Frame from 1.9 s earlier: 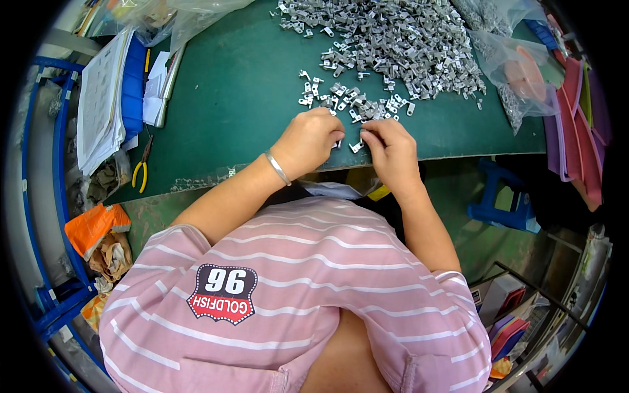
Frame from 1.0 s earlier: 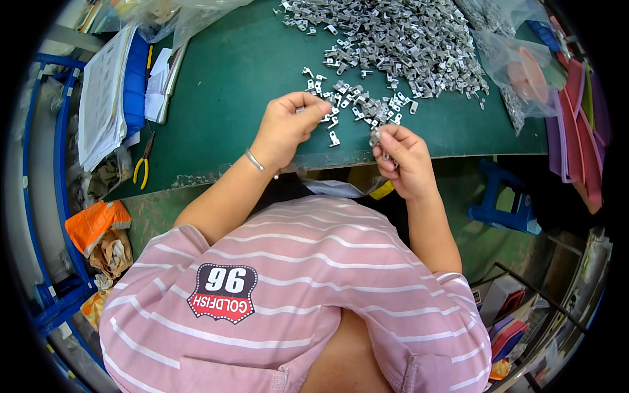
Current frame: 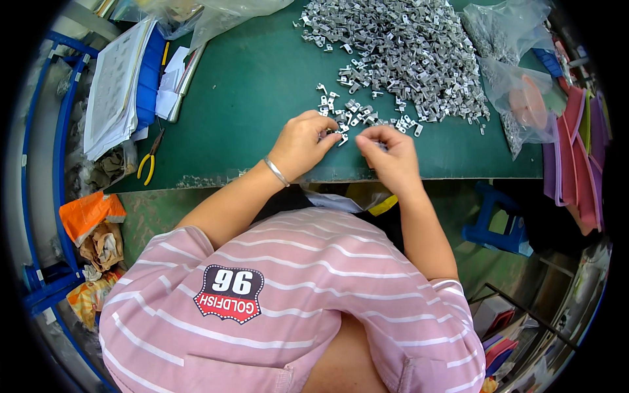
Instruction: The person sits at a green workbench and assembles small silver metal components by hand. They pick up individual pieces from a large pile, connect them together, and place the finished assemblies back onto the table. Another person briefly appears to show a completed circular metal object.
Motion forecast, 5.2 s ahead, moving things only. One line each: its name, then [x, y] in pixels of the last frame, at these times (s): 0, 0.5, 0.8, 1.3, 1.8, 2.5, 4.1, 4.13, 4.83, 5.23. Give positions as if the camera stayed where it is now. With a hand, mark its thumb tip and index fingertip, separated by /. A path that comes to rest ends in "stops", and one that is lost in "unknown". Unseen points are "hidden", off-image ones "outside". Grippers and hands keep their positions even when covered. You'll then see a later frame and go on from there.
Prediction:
handful of silver metal brackets: [381, 146] [381, 150] [387, 156] [379, 148] [371, 141] [374, 196] hidden hidden hidden hidden
handful of silver metal brackets: [327, 133] [330, 141] [320, 148] [329, 129] [331, 139] [348, 201] hidden hidden hidden hidden
pair of silver metal brackets: hidden hidden hidden hidden hidden hidden [370, 143] [370, 141] [363, 126] [363, 135]
left hand: [335, 136]/[332, 129] [331, 131]/[333, 132] [328, 129]/[331, 136] [330, 133]/[327, 124] [328, 128]/[337, 136] [355, 192]/[361, 188] [366, 136]/[369, 141] [366, 135]/[370, 140] [368, 113]/[382, 106] [368, 122]/[383, 112]
right hand: [359, 140]/[361, 141] [357, 145]/[355, 139] [384, 143]/[383, 137] [346, 135]/[345, 128] [354, 137]/[354, 133] [380, 183]/[370, 182] [422, 136]/[419, 137] [419, 134]/[418, 134] [419, 129]/[419, 127] [407, 131]/[407, 123]

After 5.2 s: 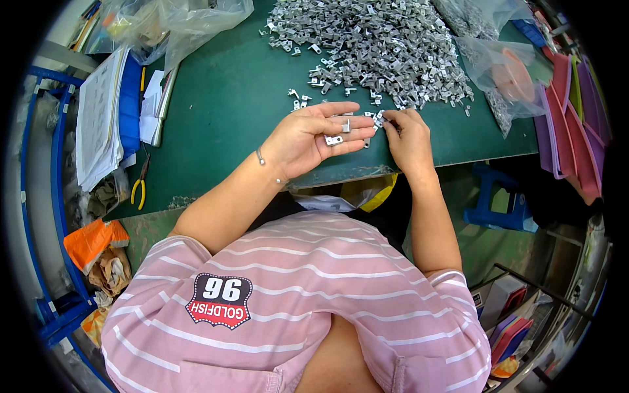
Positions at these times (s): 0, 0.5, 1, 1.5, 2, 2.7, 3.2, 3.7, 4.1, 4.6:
pair of silver metal brackets: [339, 135] [338, 136] [230, 11] hidden hidden hidden hidden hidden hidden hidden
handful of silver metal brackets: hidden [421, 132] [399, 123] hidden hidden [385, 136] [376, 146] [365, 157] [374, 154] [378, 155]
handful of silver metal brackets: hidden hidden hidden hidden hidden [315, 136] [325, 142] [318, 157] [288, 139] [304, 146]
left hand: [342, 121]/[358, 109] [341, 123]/[358, 111] outside [351, 120]/[348, 103] [337, 150]/[336, 135] [321, 143]/[322, 129] [318, 135]/[318, 131] [321, 138]/[326, 139] [311, 138]/[308, 133] [317, 147]/[316, 137]
right hand: [388, 124]/[387, 115] [428, 120]/[418, 116] [394, 115]/[393, 106] [390, 117]/[386, 110] [363, 126]/[358, 115] [366, 132]/[364, 128] [365, 135]/[364, 127] [369, 151]/[360, 142] [355, 152]/[359, 149] [364, 143]/[365, 143]

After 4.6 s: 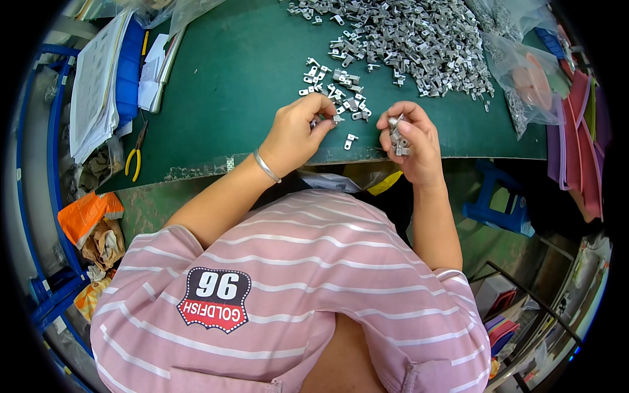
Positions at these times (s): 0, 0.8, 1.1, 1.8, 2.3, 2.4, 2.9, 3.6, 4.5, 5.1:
handful of silver metal brackets: [398, 138] [377, 137] [369, 137] [378, 115] [363, 112] [365, 117] [371, 122] [403, 134] [402, 136] hidden
handful of silver metal brackets: [318, 120] [315, 124] [297, 176] hidden hidden hidden hidden hidden hidden [347, 176]
left hand: [333, 123]/[333, 111] [328, 124]/[337, 112] [307, 233]/[308, 211] outside outside outside/[346, 378] [338, 105]/[340, 95] [340, 103]/[343, 98] [351, 125]/[347, 108] [349, 158]/[356, 163]
right hand: [385, 123]/[385, 123] [368, 129]/[369, 128] [368, 125]/[363, 124] [366, 113]/[370, 109] [355, 113]/[353, 99] [356, 119]/[355, 103] [374, 125]/[367, 112] [388, 114]/[385, 114] [404, 127]/[401, 118] [376, 151]/[370, 152]

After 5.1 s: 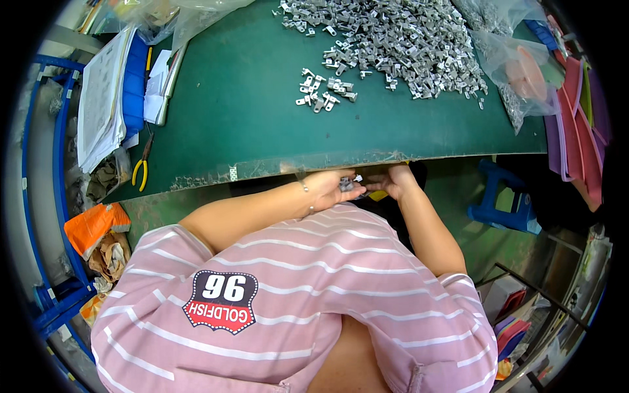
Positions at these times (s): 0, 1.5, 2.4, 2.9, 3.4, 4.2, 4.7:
handful of silver metal brackets: hidden [338, 124] [336, 109] [310, 106] [314, 106] [329, 129] [336, 111]
handful of silver metal brackets: hidden hidden [397, 115] [391, 115] [384, 117] [373, 120] [386, 131]
left hand: [349, 165]/[356, 169] [325, 120]/[333, 116] [335, 99]/[334, 107] [334, 113]/[329, 111] [334, 105]/[333, 106] [338, 134]/[331, 125] [332, 107]/[339, 100]
right hand: [376, 157]/[371, 159] [375, 129]/[376, 119] [375, 114]/[376, 109] [384, 105]/[380, 100] [357, 115]/[356, 114] [376, 116]/[368, 112] [368, 129]/[367, 127]

